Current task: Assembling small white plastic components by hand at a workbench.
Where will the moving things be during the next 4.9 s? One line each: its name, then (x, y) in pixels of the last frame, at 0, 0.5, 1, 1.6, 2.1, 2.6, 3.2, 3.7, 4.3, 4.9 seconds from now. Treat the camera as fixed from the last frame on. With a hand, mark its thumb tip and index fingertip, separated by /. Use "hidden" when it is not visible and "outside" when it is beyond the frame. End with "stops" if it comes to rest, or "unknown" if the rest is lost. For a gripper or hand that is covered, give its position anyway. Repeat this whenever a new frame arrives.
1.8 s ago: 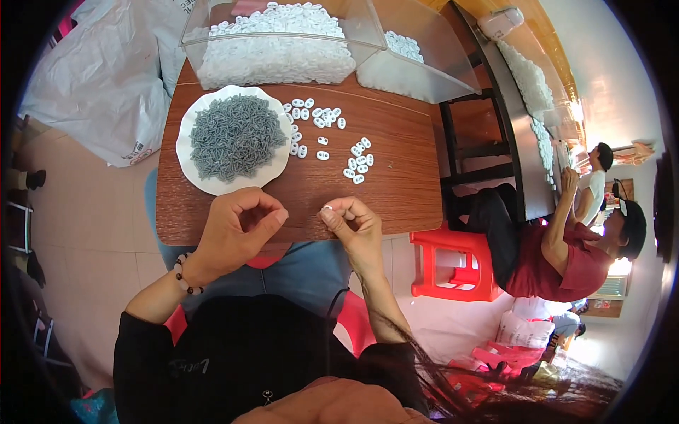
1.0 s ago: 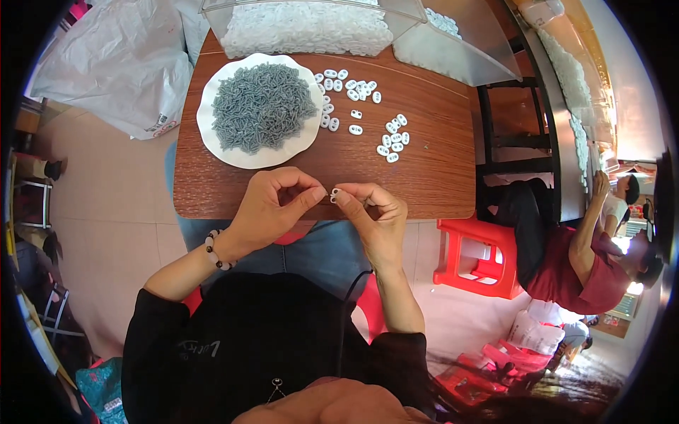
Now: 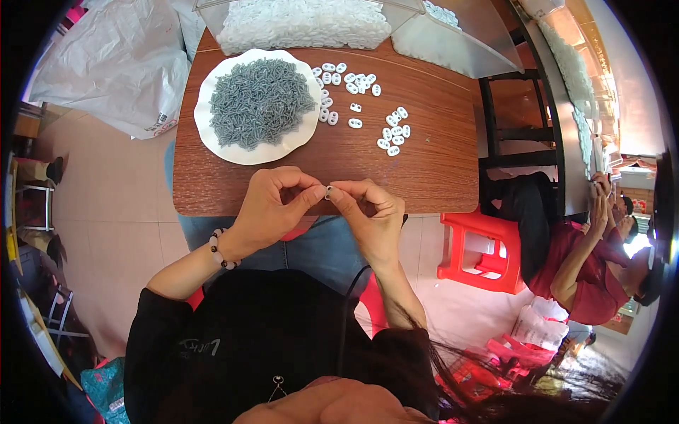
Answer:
small white plastic cord-lock insert: (329, 193) (339, 187) (418, 177) (412, 174) (408, 171) (403, 170) (401, 167) (382, 184) (367, 195) (358, 197)
white oval two-hole cord-lock shell: (383, 143) (383, 143) (383, 143) (376, 148) (369, 154) (366, 154) (361, 165) (368, 190) (338, 188) (341, 191)
small gray metal spring: (329, 187) (330, 185) (412, 171) (406, 168) (402, 165) (397, 165) (396, 162) (381, 174) (360, 192) (351, 195)
left hand: (320, 193)/(320, 194) (308, 184)/(318, 187) (364, 154)/(367, 137) (371, 150)/(374, 139) (365, 154)/(366, 144) (364, 159)/(370, 145) (357, 168)/(364, 163) (358, 190)/(365, 184) (332, 184)/(342, 181) (331, 189)/(340, 184)
right hand: (334, 195)/(334, 187) (345, 189)/(345, 181) (421, 180)/(423, 172) unknown

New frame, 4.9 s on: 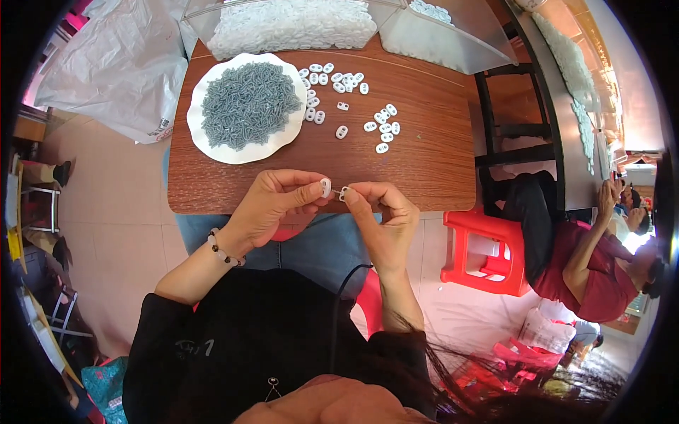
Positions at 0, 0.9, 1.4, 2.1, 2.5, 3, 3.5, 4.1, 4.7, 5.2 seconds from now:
white oval two-hole cord-lock shell: (326, 188) (324, 189) (324, 189) (325, 191) (327, 195) (329, 204) (324, 225) (323, 232) (329, 214) (350, 134)
left hand: (316, 186)/(326, 181) (317, 189)/(326, 183) (318, 191)/(324, 183) (319, 191)/(325, 185) (320, 199)/(327, 191) (321, 202)/(329, 204) (322, 221)/(327, 229) (320, 232)/(324, 239) (325, 218)/(326, 232) (346, 126)/(334, 146)
right hand: (351, 195)/(353, 190) (350, 194)/(351, 189) (347, 196)/(351, 191) (346, 199)/(350, 194) (340, 200)/(344, 193) (330, 217)/(337, 195) (328, 237)/(310, 201) (326, 246)/(315, 214) (329, 223)/(318, 206) (382, 183)/(357, 166)

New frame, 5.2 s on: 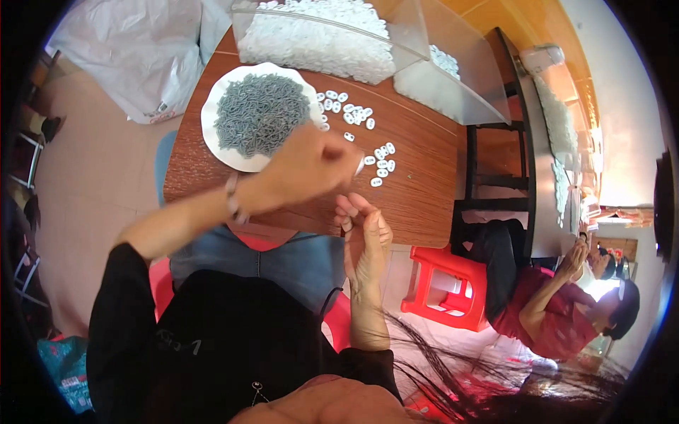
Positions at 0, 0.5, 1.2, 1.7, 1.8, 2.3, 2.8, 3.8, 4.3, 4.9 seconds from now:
small white plastic cord-lock insert: (349, 137) (349, 137) (360, 147) (368, 155) (374, 172) (340, 191) (346, 187) (345, 187) (349, 191) (350, 193)
left hand: (358, 158)/(342, 174) (455, 77)/(435, 70) (346, 137)/(348, 129) (367, 157)/(366, 148) (367, 175)/(367, 164) (331, 186)/(331, 184) (256, 113)/(255, 101) (232, 105)/(231, 94) (238, 103)/(237, 94) (263, 150)/(271, 146)
right hand: (376, 215)/(354, 195) (374, 208)/(353, 204) (366, 202)/(349, 201) (377, 203)/(362, 200) (377, 201)/(367, 197) (343, 202)/(345, 202) (342, 193)/(341, 198) (341, 194)/(339, 200) (345, 199)/(342, 204) (349, 202)/(344, 200)

